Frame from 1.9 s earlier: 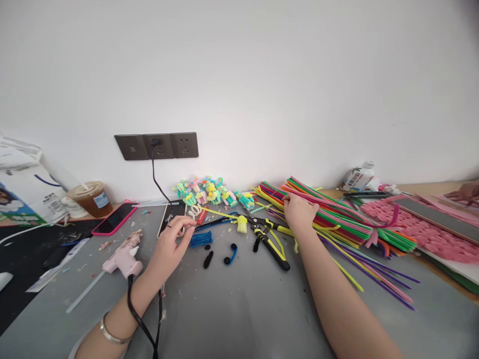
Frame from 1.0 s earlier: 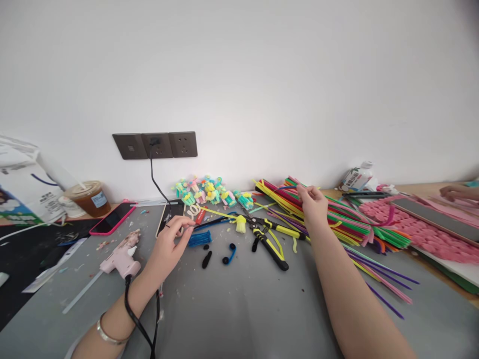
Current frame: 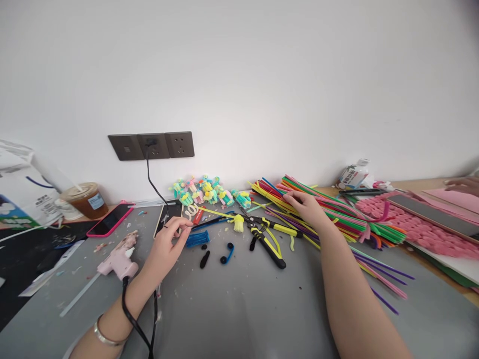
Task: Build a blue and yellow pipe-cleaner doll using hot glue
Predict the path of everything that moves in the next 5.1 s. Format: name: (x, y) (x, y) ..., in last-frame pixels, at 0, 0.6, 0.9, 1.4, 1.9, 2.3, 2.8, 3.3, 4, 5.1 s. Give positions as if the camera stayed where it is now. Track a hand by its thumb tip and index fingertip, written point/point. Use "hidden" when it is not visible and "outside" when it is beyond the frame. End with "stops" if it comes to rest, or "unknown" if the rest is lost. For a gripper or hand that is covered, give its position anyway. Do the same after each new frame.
long blue pipe cleaner: (278, 190) (301, 186) (320, 185) (318, 181) (282, 186) (307, 181) (349, 174) (252, 206) (247, 199) (247, 203)
left hand: (188, 227)/(192, 227) (188, 227)/(192, 228) (189, 227)/(192, 228) (189, 227)/(193, 228) (189, 228)/(193, 229) (190, 227)/(193, 228) (191, 229)/(193, 226) (193, 234)/(194, 225) (198, 240)/(201, 242) (204, 250)/(206, 254)
right hand: (282, 195)/(286, 204) (294, 193)/(302, 201) (311, 183)/(314, 192) (312, 183)/(314, 191) (284, 196)/(292, 199) (300, 185)/(305, 193) (306, 175)/(307, 181) (213, 224)/(220, 228) (212, 223)/(213, 227) (213, 221)/(215, 233)

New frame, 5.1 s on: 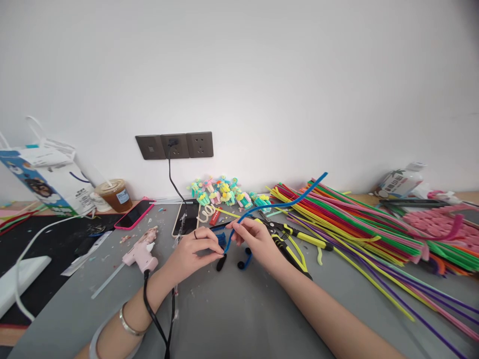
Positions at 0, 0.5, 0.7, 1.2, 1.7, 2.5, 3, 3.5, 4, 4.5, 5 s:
long blue pipe cleaner: (269, 206) (263, 212) (265, 226) (234, 204) (235, 199) (236, 195) (237, 196) (238, 197) (237, 199) (240, 199) (243, 201)
left hand: (222, 252)/(224, 256) (218, 243)/(220, 247) (221, 247)/(221, 250) (208, 231)/(205, 239) (206, 228)/(206, 234) (206, 228)/(205, 235) (206, 228)/(205, 235) (206, 228)/(205, 235) (207, 229)/(207, 236) (208, 230)/(208, 236) (210, 232)/(210, 238)
right hand: (233, 223)/(233, 236) (239, 219)/(232, 229) (233, 225)/(229, 234) (234, 224)/(243, 230) (234, 225)/(239, 228) (253, 208)/(258, 209) (245, 216)/(248, 217) (239, 225)/(236, 210) (244, 222)/(248, 224) (240, 225)/(246, 229) (236, 229)/(241, 234)

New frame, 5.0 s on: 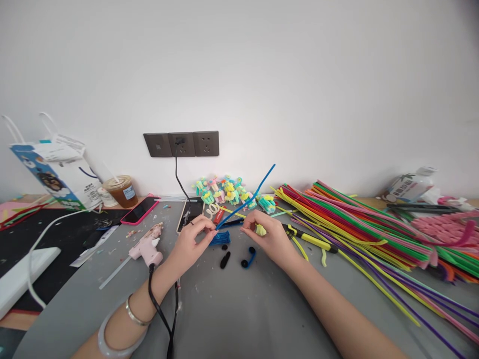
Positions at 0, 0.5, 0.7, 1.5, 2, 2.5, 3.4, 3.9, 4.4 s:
long blue pipe cleaner: (249, 200) (247, 201) (250, 202) (253, 204) (287, 256) (294, 276) (288, 244) (281, 238) (282, 237)
left hand: (214, 229)/(214, 236) (215, 230)/(214, 236) (214, 230)/(214, 236) (216, 231)/(216, 235) (221, 242)/(221, 248) (220, 236)/(222, 238) (219, 236)/(218, 242) (219, 237)/(217, 243) (210, 227)/(211, 240)
right hand: (241, 227)/(246, 233) (244, 226)/(244, 235) (245, 226)/(244, 234) (237, 234)/(242, 241) (228, 242)/(229, 246) (229, 240)/(219, 243) (230, 238)/(223, 243) (231, 238)/(225, 239) (232, 237)/(220, 229)

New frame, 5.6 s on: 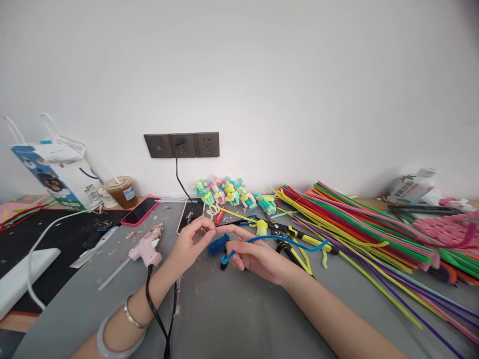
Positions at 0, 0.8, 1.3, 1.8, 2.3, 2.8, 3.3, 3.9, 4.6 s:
long blue pipe cleaner: (278, 237) (288, 231) (289, 231) (289, 231) (289, 234) (289, 236) (283, 248) (256, 213) (253, 212)
left hand: (212, 229)/(213, 236) (210, 225)/(216, 231) (205, 225)/(204, 243) (212, 230)/(217, 230) (207, 224)/(209, 238) (208, 222)/(211, 231) (211, 229)/(218, 227) (224, 246)/(221, 249) (213, 229)/(213, 231)
right hand: (230, 245)/(216, 231) (240, 228)/(231, 223) (239, 230)/(230, 225) (237, 231)/(230, 226) (235, 231)/(228, 228) (234, 232)/(228, 230) (228, 235)/(229, 236) (232, 232)/(230, 231) (238, 221)/(239, 234)

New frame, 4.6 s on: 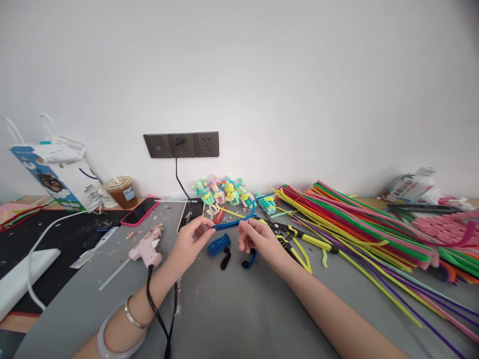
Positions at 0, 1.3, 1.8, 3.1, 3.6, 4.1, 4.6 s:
long blue pipe cleaner: (253, 211) (275, 230) (282, 231) (286, 233) stops
folded blue pipe-cleaner bundle: (219, 244) (219, 244) (218, 243) (222, 232) stops
left hand: (213, 229)/(213, 231) (218, 235)/(218, 239) (218, 246)/(221, 237) (217, 238)/(223, 222) (217, 239)/(224, 225) stops
right hand: (238, 221)/(239, 234) (239, 234)/(237, 240) (244, 227)/(241, 230) (236, 230)/(237, 235) (236, 234)/(234, 240) (237, 229)/(237, 235) (235, 228)/(235, 235)

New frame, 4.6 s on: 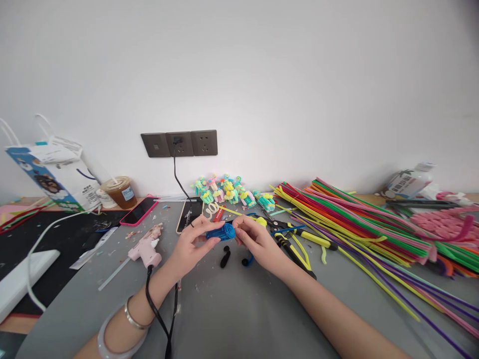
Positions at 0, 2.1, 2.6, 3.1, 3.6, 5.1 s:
folded blue pipe-cleaner bundle: (221, 232) (220, 229) (220, 229) (221, 231) (218, 232) (213, 247)
yellow pipe-cleaner roll: (261, 221) (261, 221) (261, 221) (261, 214) (239, 223) (238, 222)
left hand: (217, 238)/(224, 224) (219, 235)/(204, 236) (221, 237)/(216, 223) (221, 238)/(217, 224) (217, 237)/(217, 223) (218, 235)/(213, 239)

